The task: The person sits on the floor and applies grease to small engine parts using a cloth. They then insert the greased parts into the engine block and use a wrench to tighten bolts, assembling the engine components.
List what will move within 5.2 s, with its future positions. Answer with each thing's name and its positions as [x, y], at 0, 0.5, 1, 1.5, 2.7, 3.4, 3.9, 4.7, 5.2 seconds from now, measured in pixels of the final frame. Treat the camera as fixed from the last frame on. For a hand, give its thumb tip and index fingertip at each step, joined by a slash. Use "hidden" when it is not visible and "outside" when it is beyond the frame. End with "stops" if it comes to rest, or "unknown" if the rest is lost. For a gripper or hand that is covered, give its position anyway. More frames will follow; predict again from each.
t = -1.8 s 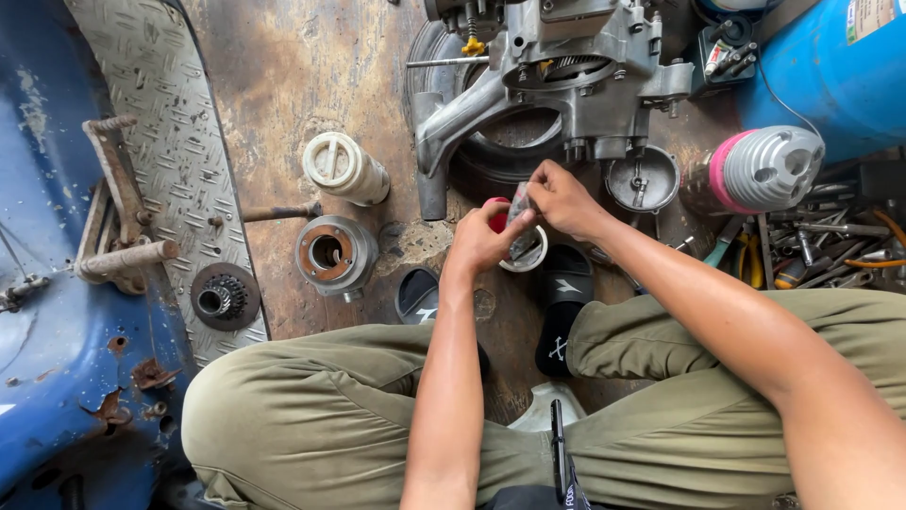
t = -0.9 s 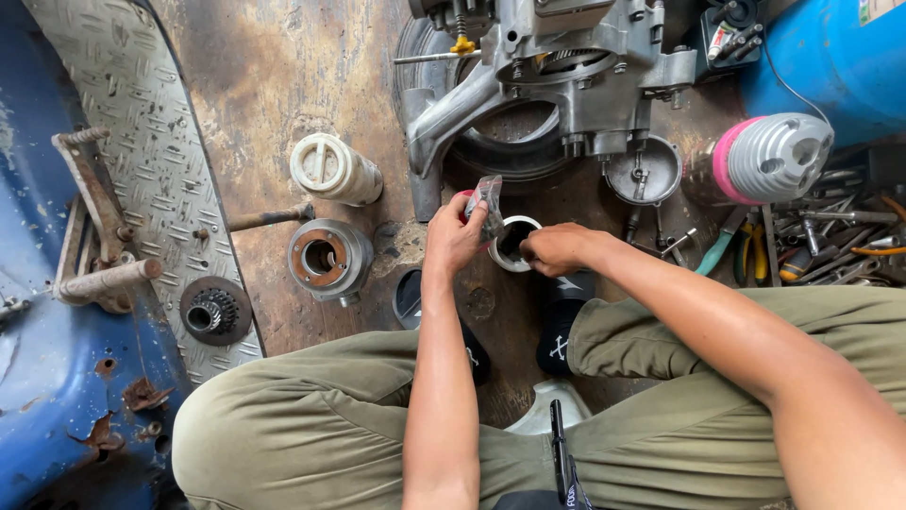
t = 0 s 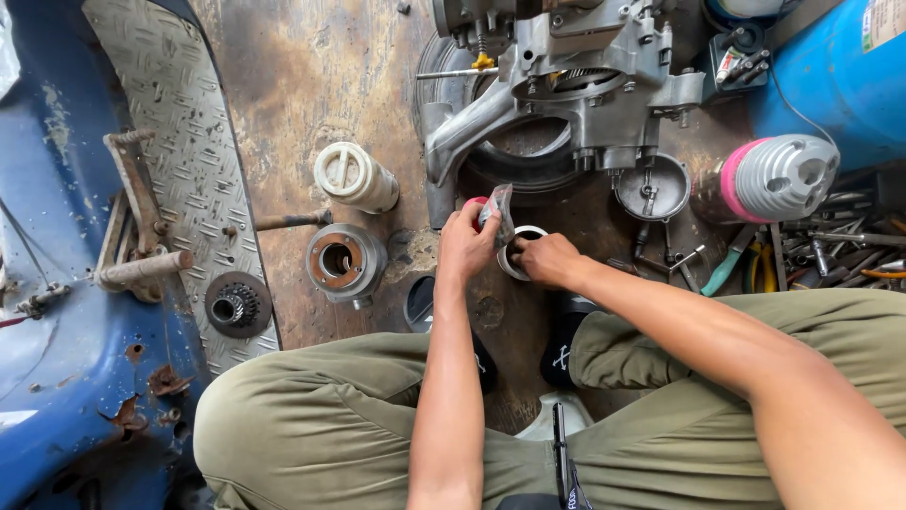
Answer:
pink jar lid marked NEW: [477, 213] [471, 216] [479, 213] [482, 212] [492, 228] [496, 215] [514, 225] [516, 217] [494, 209]
small clear bag of bolts: hidden [524, 245] [535, 231] [538, 233] hidden hidden hidden hidden hidden
crinkled clear bag of dark small parts: [498, 211] [490, 213] [495, 211] [498, 208] [534, 236] [529, 254] [535, 259] hidden hidden
left hand: [497, 213]/[486, 206] [492, 213]/[483, 206] [500, 211]/[489, 203] [503, 212]/[493, 204] [487, 225]/[484, 198] [501, 211]/[475, 185] [493, 210]/[509, 212] [508, 212]/[510, 226] [509, 207]/[481, 210]
right hand: [528, 263]/[516, 259] [535, 240]/[531, 232] [551, 223]/[552, 219] [547, 224]/[549, 218] [535, 240]/[537, 230] [542, 266]/[529, 232] [530, 247]/[533, 195] [540, 277]/[531, 213] [549, 243]/[547, 221]

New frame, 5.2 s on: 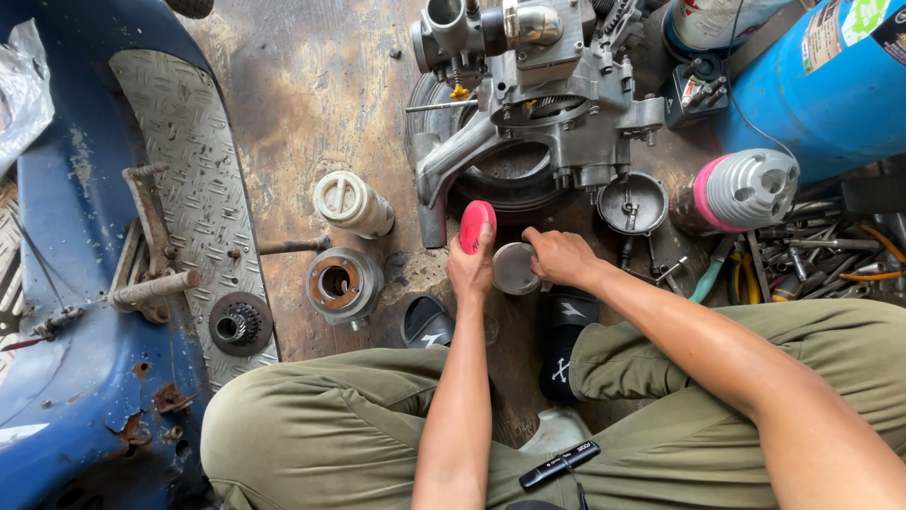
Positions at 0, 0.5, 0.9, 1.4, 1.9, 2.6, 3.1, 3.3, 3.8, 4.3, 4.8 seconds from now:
pink jar lid marked NEW: [477, 228] [479, 235] [476, 236] [481, 234] [525, 264] [523, 271] stops
small clear bag of bolts: hidden hidden hidden hidden [570, 261] [542, 199] [536, 215] [537, 209] [532, 211] [520, 223] [524, 226]
left hand: [490, 225]/[466, 231] [506, 233]/[451, 241] [508, 232]/[445, 241] [510, 235]/[446, 243] [547, 277]/[496, 244] [523, 193]/[544, 174] [531, 247]/[527, 198] [528, 244]/[525, 195] [529, 227]/[524, 213] [525, 226]/[528, 224] [530, 229]/[531, 229]
right hand: [532, 259]/[529, 238] [524, 255]/[538, 253] [526, 255]/[541, 249] [523, 284]/[541, 255] [553, 239]/[553, 231] [566, 184]/[558, 144] [561, 183]/[552, 193] [575, 182]/[558, 183] [560, 214]/[554, 214] [541, 229]/[540, 235] [546, 236]/[541, 237]

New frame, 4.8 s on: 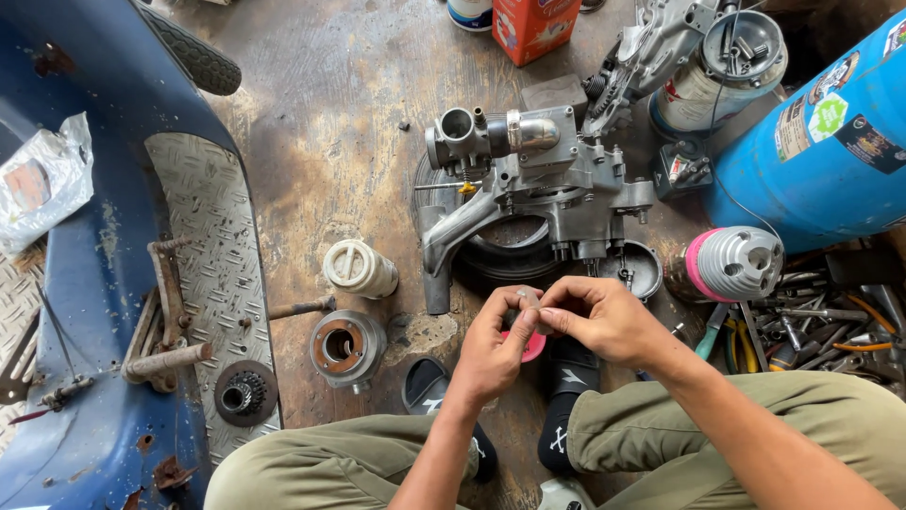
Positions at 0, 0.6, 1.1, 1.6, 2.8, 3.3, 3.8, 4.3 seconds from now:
small clear bag of bolts: [525, 305] [530, 309] [534, 304] [536, 301] [542, 311] [540, 321] [524, 307] [528, 321]
left hand: [531, 309]/[532, 308] [532, 316]/[532, 314] [532, 319]/[530, 297] [531, 322]/[507, 272] [537, 321]/[529, 295] [535, 324]/[525, 318] [528, 314]/[532, 281] [556, 324]/[545, 296]
right hand: [546, 314]/[541, 315] [542, 319]/[543, 320] [565, 304]/[554, 294] [578, 303]/[557, 294] [566, 316]/[557, 309] [570, 327]/[562, 312] [580, 313]/[574, 291] [561, 313]/[556, 304]

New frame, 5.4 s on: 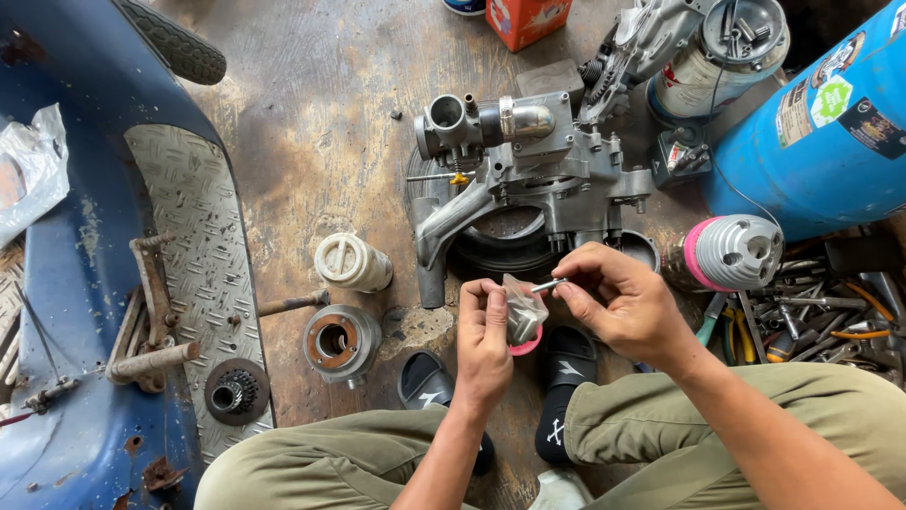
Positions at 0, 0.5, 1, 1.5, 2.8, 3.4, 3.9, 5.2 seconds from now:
left hand: [501, 293]/[506, 291] [504, 295]/[511, 295] [492, 290]/[503, 294] [493, 290]/[506, 292] [475, 290]/[480, 288] [462, 280]/[466, 275] [540, 311]/[530, 288] [520, 302]/[521, 288]
right hand: [567, 293]/[561, 276] [548, 306]/[547, 281] [546, 306]/[535, 285] [556, 287]/[552, 271] [533, 310]/[529, 289] [545, 305]/[548, 299] stops

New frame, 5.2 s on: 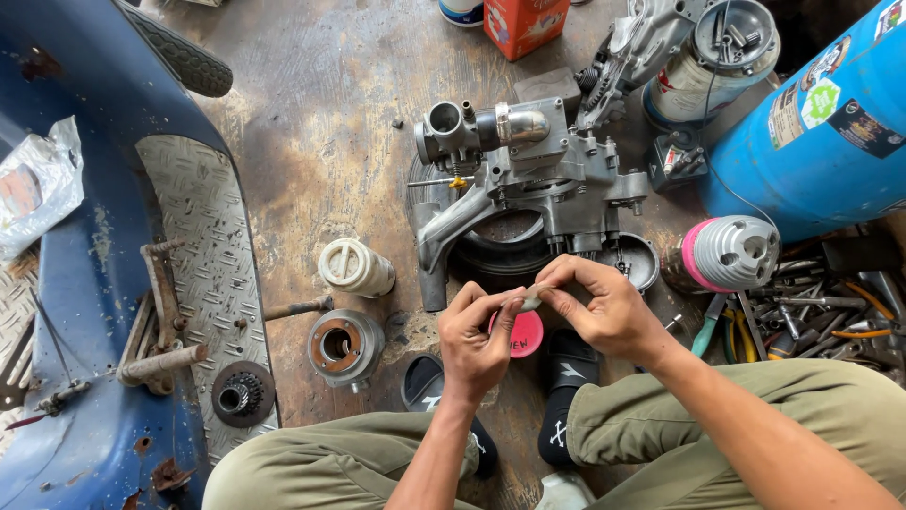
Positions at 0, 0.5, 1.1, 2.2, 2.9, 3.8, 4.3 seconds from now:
pink jar lid marked NEW: [518, 333] [518, 333] [523, 329] [483, 306] [484, 309] [469, 306] [481, 309]
translucent inner jar lid: hidden hidden hidden [514, 334] [520, 334] [509, 290] [555, 324]
small clear bag of bolts: [527, 299] [518, 300] [543, 276] hidden hidden [528, 328] [523, 332]
left hand: [519, 300]/[520, 286] [514, 293]/[518, 284] [534, 360]/[508, 289] [474, 295]/[484, 317] [467, 293]/[489, 309] [456, 290]/[475, 308] [473, 293]/[481, 323]
right hand: [548, 298]/[546, 296] [539, 296]/[540, 293] [551, 267]/[561, 263] [528, 318]/[526, 313] [536, 318]/[538, 318] [524, 292]/[528, 293] [539, 308]/[531, 301]

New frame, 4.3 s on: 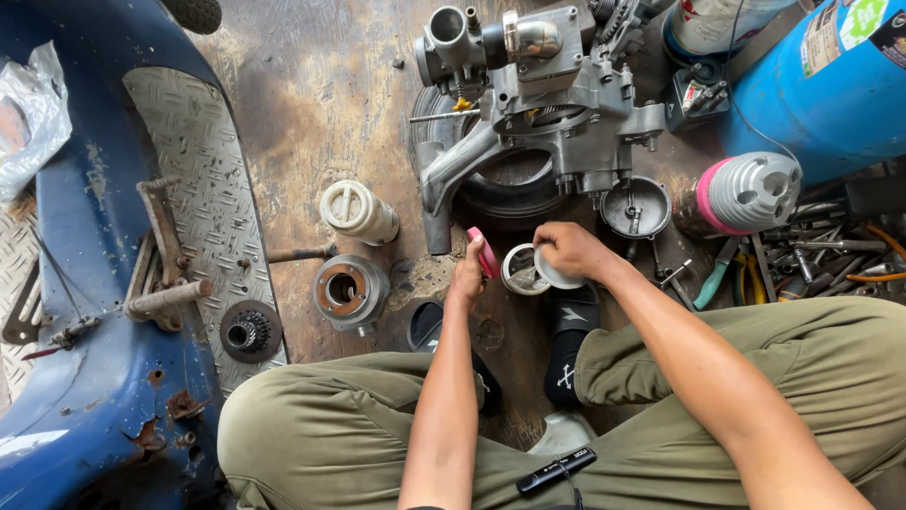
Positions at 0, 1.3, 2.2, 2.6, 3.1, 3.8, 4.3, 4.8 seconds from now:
pink jar lid marked NEW: [484, 254] [484, 254] [483, 251] [483, 253] [485, 250] [481, 248] [518, 256] [521, 269]
translucent inner jar lid: [559, 265] [524, 274] [557, 286] [561, 292] [524, 265] [515, 258] [540, 271] hidden
left hand: [476, 236]/[485, 267] [481, 238]/[490, 265] [479, 239]/[488, 265] [480, 240]/[486, 265] [484, 237]/[484, 259] [478, 237]/[483, 258] [541, 267]/[495, 258] [489, 260]/[478, 246]
right hand: [543, 248]/[535, 242] [522, 258]/[519, 245] [551, 275]/[512, 256] [553, 283]/[519, 261] [528, 251]/[514, 235] [503, 276]/[497, 237] [555, 249]/[536, 207] [547, 299]/[503, 248]

